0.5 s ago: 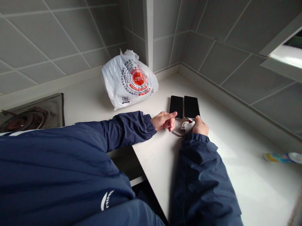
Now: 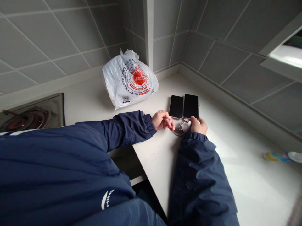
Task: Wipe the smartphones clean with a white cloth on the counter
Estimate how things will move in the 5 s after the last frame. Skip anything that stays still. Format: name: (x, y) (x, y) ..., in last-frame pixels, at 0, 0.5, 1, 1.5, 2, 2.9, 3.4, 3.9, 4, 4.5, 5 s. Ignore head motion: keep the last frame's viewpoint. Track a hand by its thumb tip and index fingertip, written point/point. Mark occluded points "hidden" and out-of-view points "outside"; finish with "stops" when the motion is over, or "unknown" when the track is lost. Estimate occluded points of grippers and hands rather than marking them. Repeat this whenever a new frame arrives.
pink-backed smartphone: (176, 107) (176, 107) (176, 107) (177, 107) (176, 107) (169, 109) (173, 112) (172, 113) (172, 112) (171, 114) (170, 119)
white cloth: (184, 127) (183, 128) (177, 128) (172, 129) (175, 127) (178, 129) (196, 120) (177, 114) (175, 113) (182, 108) (182, 109)
left hand: (170, 117)/(170, 126) (170, 113)/(173, 122) (170, 110)/(168, 120) (172, 113)/(172, 104) (169, 108)/(165, 99) (162, 102)/(177, 105) (167, 104)/(182, 112) (169, 109)/(176, 114) (167, 107)/(175, 113) (171, 108)/(185, 111) (169, 106)/(185, 108)
right hand: (192, 117)/(193, 116) (189, 118)/(192, 119) (171, 115)/(182, 117) (175, 113)/(181, 117) (177, 113)/(179, 120) (181, 117)/(180, 120) (202, 109)/(207, 104) (166, 115)/(168, 108) (168, 115)/(169, 109) (164, 120)/(172, 107) (168, 117)/(177, 104)

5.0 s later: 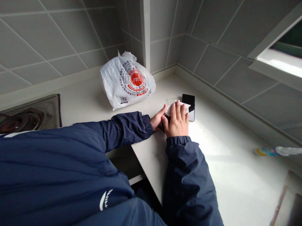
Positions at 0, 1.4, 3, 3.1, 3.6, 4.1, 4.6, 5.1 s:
pink-backed smartphone: (167, 118) (170, 110) (169, 112) (168, 112) (171, 111) (169, 114) (168, 116) (170, 111)
white cloth: (178, 109) (171, 115) (176, 112) (172, 114) (172, 113) (179, 109) (179, 110) (171, 115)
left hand: (166, 106)/(181, 108) (160, 102)/(179, 113) stops
right hand: (165, 116)/(173, 104) (149, 131)/(161, 113) (160, 122)/(167, 113) (155, 126)/(162, 116) (155, 126)/(161, 112) (176, 115)/(183, 102) (169, 117)/(179, 107) (157, 125)/(164, 115)

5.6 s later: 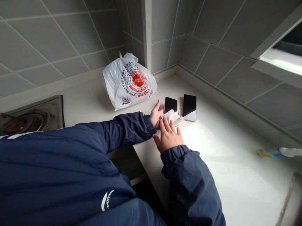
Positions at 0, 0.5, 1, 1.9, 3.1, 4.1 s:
left hand: (159, 102)/(177, 105) (162, 103)/(182, 109) (159, 101)/(177, 105) (163, 104)/(176, 108) (165, 106)/(176, 114) (165, 106)/(176, 113)
right hand: (155, 134)/(161, 119) (164, 127)/(164, 113) (162, 126)/(159, 124) (164, 123)/(164, 119) (165, 124)/(163, 119) (167, 125)/(164, 119)

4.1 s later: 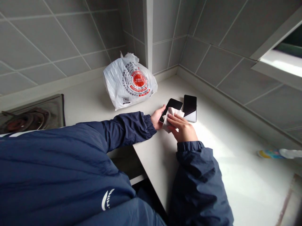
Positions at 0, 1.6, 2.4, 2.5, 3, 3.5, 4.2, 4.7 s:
white cloth: (173, 117) (181, 125) (190, 120) (187, 119) (176, 119) (185, 118) (179, 114) (177, 116)
left hand: (166, 106)/(177, 112) (165, 103)/(180, 105) (164, 103)/(176, 104) (164, 103)/(177, 105) (164, 103)/(177, 104) (166, 104)/(178, 105) (166, 104)/(177, 105) (166, 103)/(179, 105)
right hand: (168, 125)/(165, 119) (178, 119)/(178, 120) (192, 122)/(199, 122) (181, 122)/(194, 114) (175, 126)/(174, 117) (188, 122)/(189, 115) (175, 124)/(175, 118) (173, 124)/(172, 120)

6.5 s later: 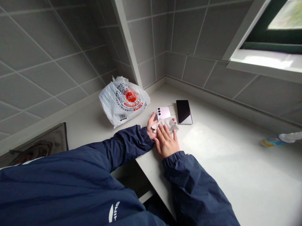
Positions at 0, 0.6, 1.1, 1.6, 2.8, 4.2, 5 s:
pink-backed smartphone: (165, 118) (168, 119) (168, 127) (169, 128) (166, 129) (166, 123) (165, 128)
white cloth: (166, 125) (172, 117) (178, 114) (178, 115) (178, 118) (172, 121) (174, 122)
left hand: (156, 113)/(169, 115) (165, 121)/(173, 116) (166, 119)/(177, 118) (167, 120)/(178, 118) (166, 120)/(178, 118) (161, 116)/(174, 117) (162, 117)/(175, 117)
right hand: (157, 137)/(158, 127) (160, 132)/(168, 118) (165, 129)/(175, 116) (167, 130)/(176, 117) (165, 131)/(172, 118) (163, 133)/(163, 123) (162, 133)/(165, 121)

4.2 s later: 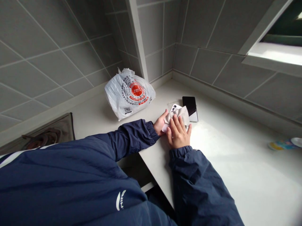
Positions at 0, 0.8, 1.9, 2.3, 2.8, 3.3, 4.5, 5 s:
pink-backed smartphone: (172, 118) (170, 124) (174, 116) (175, 115) (175, 115) (172, 127) (176, 114) (171, 115)
white cloth: (179, 116) (180, 118) (175, 117) (176, 117) (176, 116) (189, 115) hidden (175, 137)
left hand: (167, 111)/(180, 113) (168, 113)/(181, 113) (165, 109)/(181, 117) (166, 109)/(181, 115) (166, 109)/(182, 115) (171, 117)/(183, 114) (165, 107)/(178, 107) (163, 107)/(178, 108)
right hand: (168, 128)/(169, 118) (167, 128)/(171, 116) (162, 130)/(162, 122) (165, 128)/(164, 121) (166, 128)/(165, 120) (173, 126)/(184, 113) (183, 122)/(185, 122) (182, 121)/(182, 126)

